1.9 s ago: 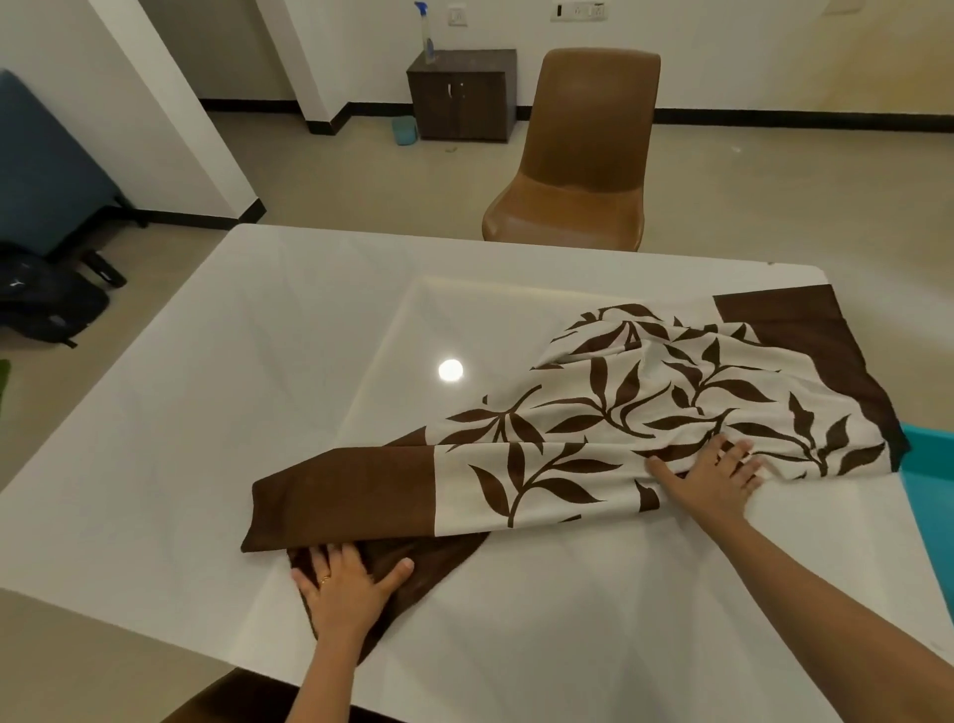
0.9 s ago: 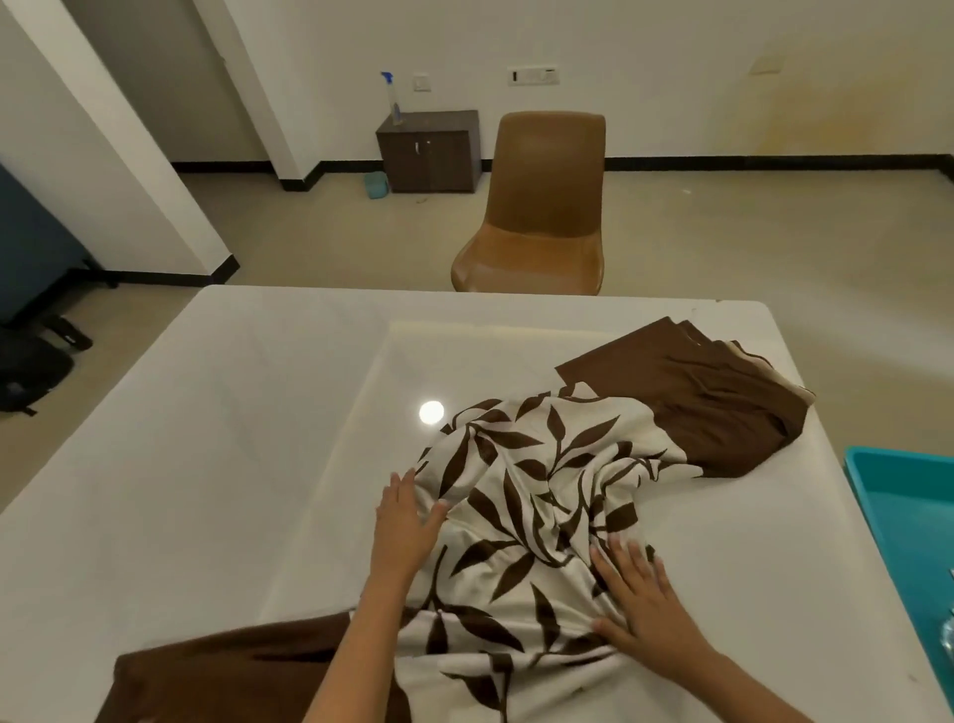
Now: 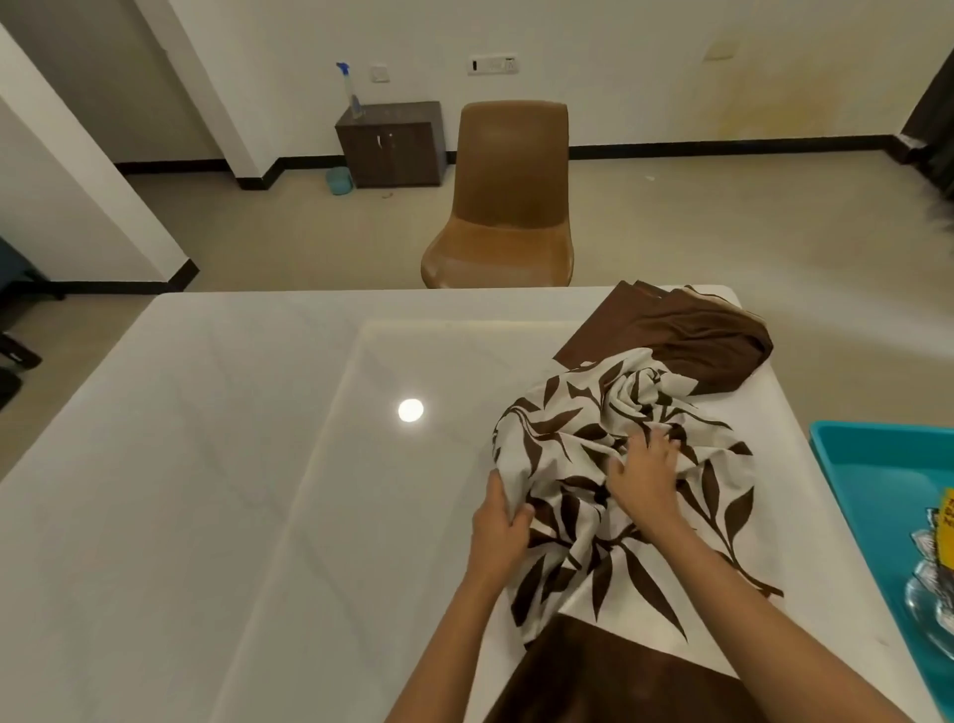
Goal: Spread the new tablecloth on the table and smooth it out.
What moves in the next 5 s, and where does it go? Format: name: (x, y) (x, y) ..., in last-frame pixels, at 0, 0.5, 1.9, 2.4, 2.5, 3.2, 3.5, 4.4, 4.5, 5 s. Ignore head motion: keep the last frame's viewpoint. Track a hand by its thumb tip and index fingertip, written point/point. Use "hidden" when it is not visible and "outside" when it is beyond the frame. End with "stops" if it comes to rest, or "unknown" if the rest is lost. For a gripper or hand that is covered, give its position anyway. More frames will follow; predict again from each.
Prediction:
brown and white leaf-patterned tablecloth: (619, 492) (643, 482) (498, 533) (475, 539) (465, 540) (463, 539) (432, 526) (430, 539) (430, 541) (451, 536)
left hand: (538, 502)/(517, 457) (549, 486)/(564, 494) (421, 460)/(445, 503) (419, 454)/(411, 458) (389, 446)/(381, 455) (286, 505)/(251, 528) (447, 488)/(419, 483) (422, 520)/(376, 496) (418, 515)/(374, 495) (360, 523)/(311, 510)
right hand: (586, 458)/(611, 429) (619, 451)/(601, 458) (544, 421)/(524, 420) (551, 517)/(554, 494) (551, 546)/(568, 505) (602, 515)/(603, 518) (471, 589)/(477, 591) (476, 538)/(471, 534) (485, 531)/(480, 527) (609, 427)/(602, 419)

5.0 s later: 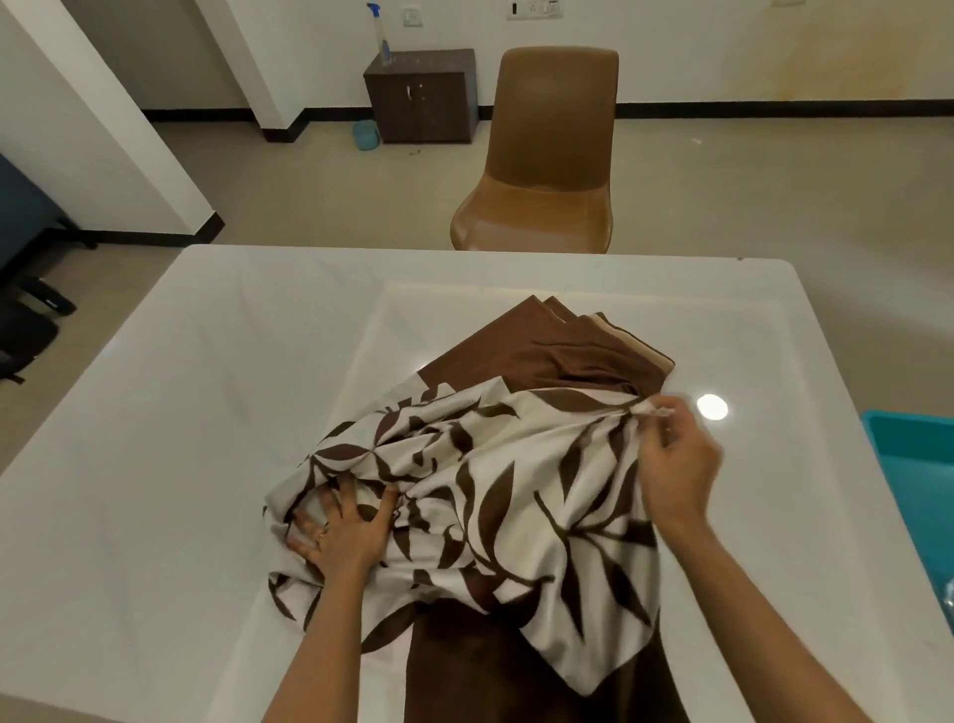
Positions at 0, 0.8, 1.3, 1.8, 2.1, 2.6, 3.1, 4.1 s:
brown and white leaf-patterned tablecloth: (484, 507) (477, 502) (475, 506) (492, 498) (494, 503) (493, 503) (484, 509) (507, 491)
left hand: (390, 487)/(341, 470) (452, 469)/(404, 441) (440, 478)/(391, 453) (402, 458)/(369, 458) (459, 389)/(432, 378) (523, 429)/(486, 400) (511, 459)/(489, 423) (535, 483)/(496, 437)
right hand: (662, 406)/(655, 397) (514, 588)/(528, 549) (617, 444)/(614, 451) (760, 463)/(757, 472) (685, 406)/(698, 392) (545, 383)/(552, 380) (501, 427)/(506, 422) (599, 483)/(621, 431)

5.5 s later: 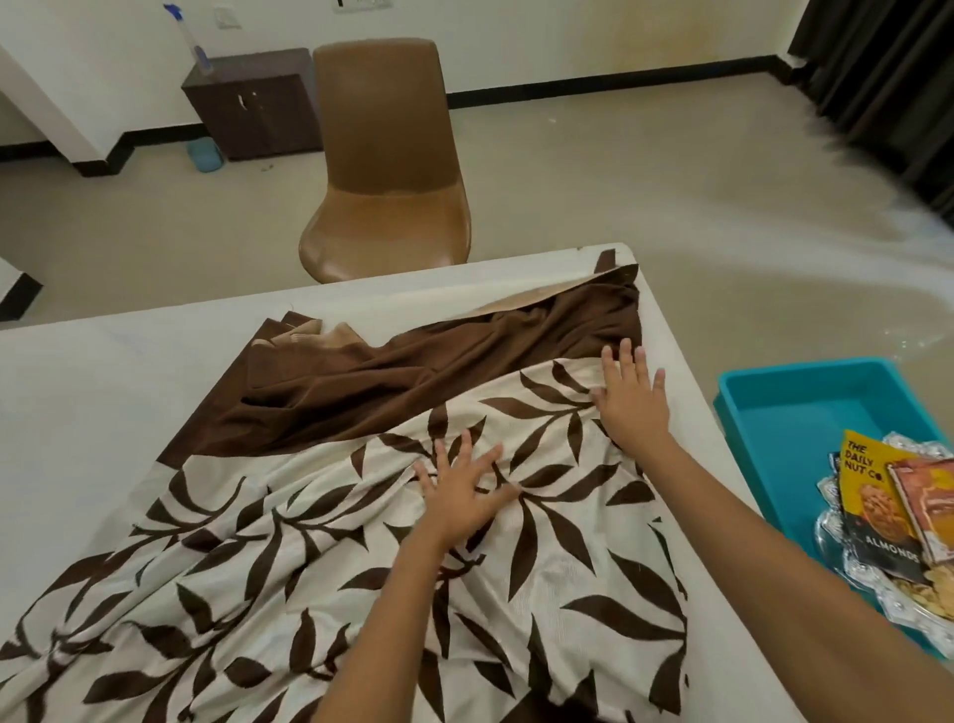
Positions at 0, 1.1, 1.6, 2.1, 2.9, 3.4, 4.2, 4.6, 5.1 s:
brown and white leaf-patterned tablecloth: (417, 537) (416, 552) (420, 569) (423, 576) (478, 660) (441, 650) (458, 625) (457, 619) (477, 593)
left hand: (519, 479)/(502, 436) (512, 694)/(463, 624) outside/(497, 711) outside/(499, 683) outside outside outside outside outside
right hand: (593, 380)/(613, 348) (652, 537)/(667, 493) outside/(590, 665) (614, 680)/(628, 637) outside (789, 673)/(777, 628) (572, 718)/(563, 707) outside (648, 668)/(655, 656)

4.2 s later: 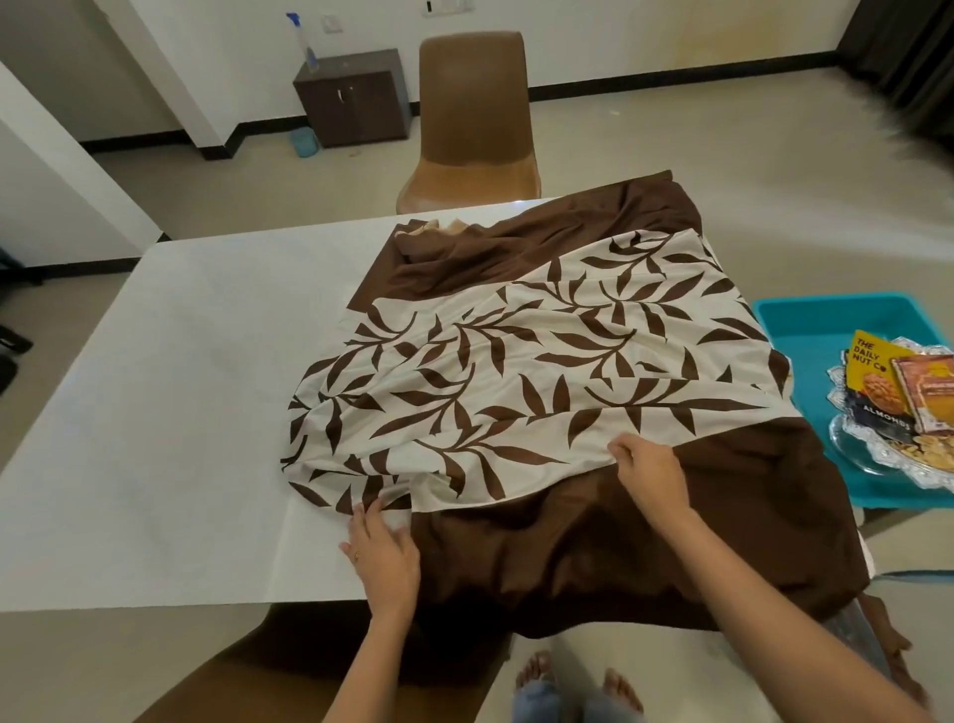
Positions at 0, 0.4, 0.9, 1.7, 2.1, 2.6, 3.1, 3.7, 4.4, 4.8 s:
brown and white leaf-patterned tablecloth: (544, 388) (544, 384) (557, 372) (564, 375) (543, 391) (533, 393) (514, 406) (507, 396) (490, 378) (491, 366)
left hand: (398, 526)/(381, 502) (478, 514)/(438, 476) (434, 493)/(399, 465) (327, 524)/(327, 515) (258, 522)/(230, 501) (377, 487)/(331, 457) (303, 474)/(270, 464) (287, 448)/(257, 462) (389, 386)/(351, 355) (304, 379)/(273, 398)
right hand: (618, 446)/(611, 447) (536, 525)/(549, 525) (672, 421)/(677, 414) (616, 460)/(628, 463) (597, 463)/(589, 435) (542, 430)/(566, 400) (570, 419)/(605, 395) (579, 442)/(620, 422) (534, 358)/(556, 319) (601, 306)/(638, 283)

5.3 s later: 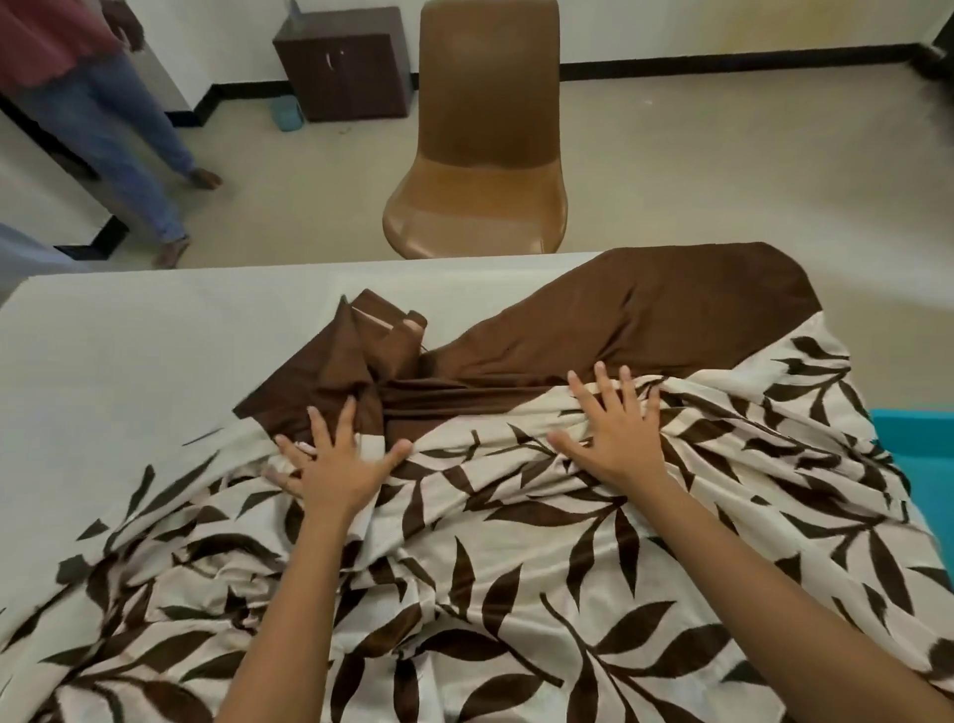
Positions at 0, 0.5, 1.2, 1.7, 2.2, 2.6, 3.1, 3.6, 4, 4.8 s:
brown and white leaf-patterned tablecloth: (499, 529) (473, 481) (480, 441) (487, 487) (458, 592) (470, 679) (478, 689) (459, 707) (398, 689) (277, 699)
left hand: (405, 432)/(350, 396) (319, 360)/(259, 333) (436, 350)/(393, 316) (560, 559)/(526, 498) outside outside outside outside outside outside
right hand: (552, 429)/(573, 374) (579, 341)/(614, 307) (554, 356)/(551, 339) (592, 576)/(613, 517) outside outside outside outside outside outside

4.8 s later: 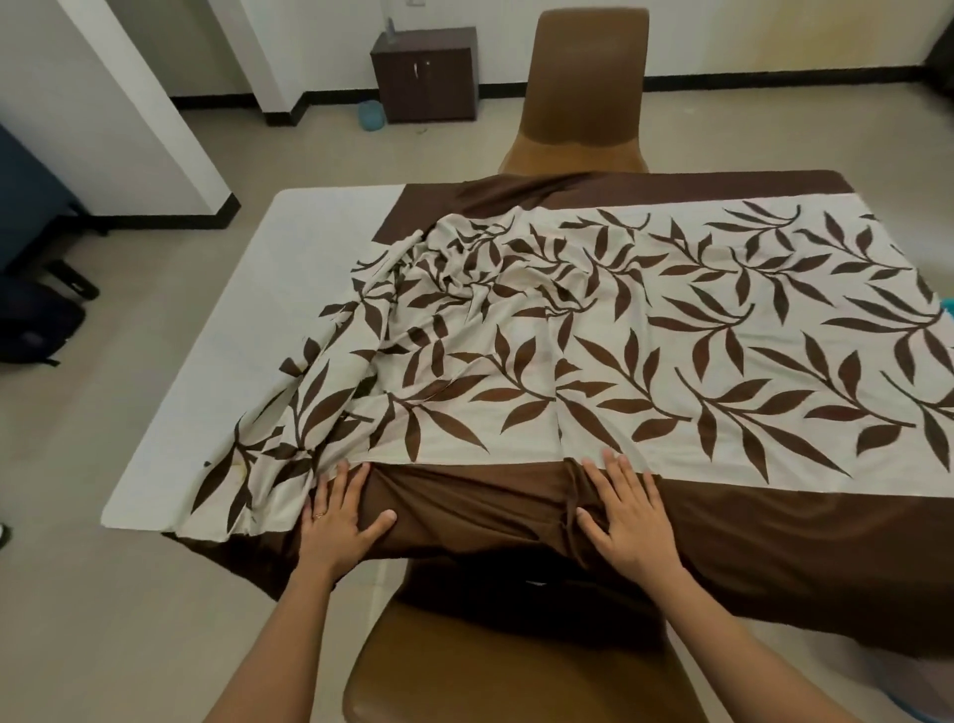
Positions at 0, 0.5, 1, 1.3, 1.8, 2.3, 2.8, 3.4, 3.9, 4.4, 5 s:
brown and white leaf-patterned tablecloth: (581, 350) (576, 347) (510, 339) (482, 354) (457, 350) (464, 343) (429, 339) (377, 330) (368, 320) (372, 322) (337, 323)
left hand: (392, 511)/(362, 462) (348, 510)/(323, 457) (300, 509)/(306, 468) (261, 443)/(243, 411) (246, 472)/(201, 414) (201, 432)/(163, 424) (206, 369)/(202, 354) (183, 367)/(176, 363) (226, 363)/(244, 328) (241, 364)/(234, 315) (207, 360)/(234, 323)
right hand: (580, 504)/(592, 459) (611, 505)/(628, 457) (538, 476)/(565, 439) (319, 489)/(347, 442) (342, 499)/(368, 449) (342, 502)/(369, 450) (325, 445)/(349, 426) (239, 434)/(273, 398) (235, 432)/(269, 394) (227, 431)/(263, 394) (204, 369)/(244, 352)

